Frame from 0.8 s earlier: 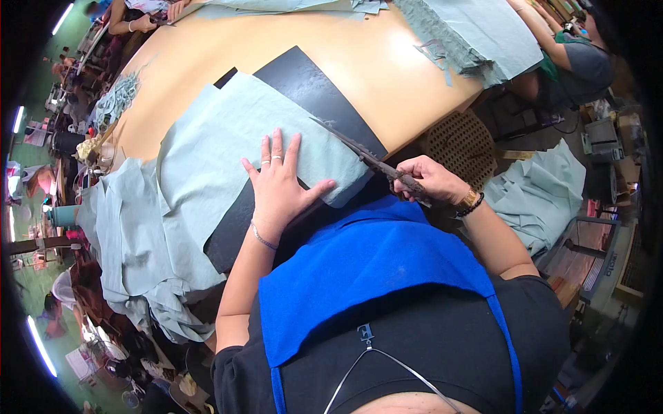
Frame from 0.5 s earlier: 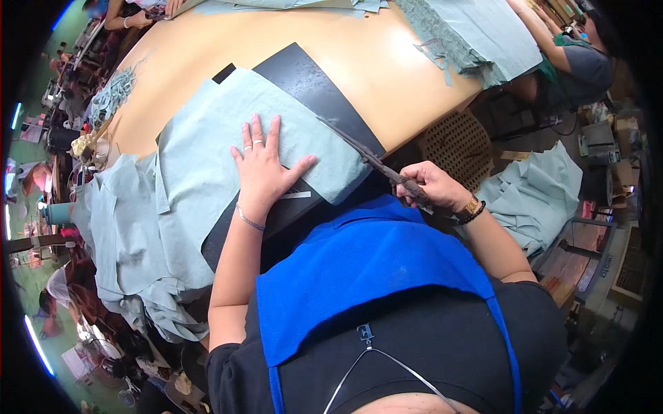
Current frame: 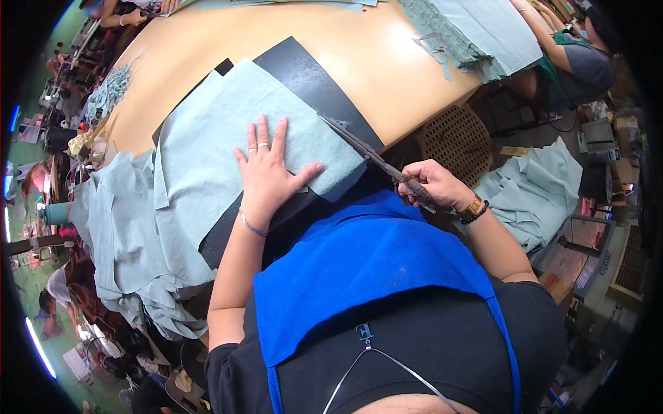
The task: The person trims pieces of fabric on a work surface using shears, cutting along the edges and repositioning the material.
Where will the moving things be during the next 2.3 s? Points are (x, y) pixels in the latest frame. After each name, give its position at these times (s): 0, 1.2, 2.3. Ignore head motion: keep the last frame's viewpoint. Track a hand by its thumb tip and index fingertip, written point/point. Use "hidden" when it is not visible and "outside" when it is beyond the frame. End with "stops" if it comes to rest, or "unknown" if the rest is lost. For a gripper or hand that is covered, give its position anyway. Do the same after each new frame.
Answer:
right hand: (399, 188)/(401, 194) (391, 190)/(393, 195) (386, 191)/(387, 195)

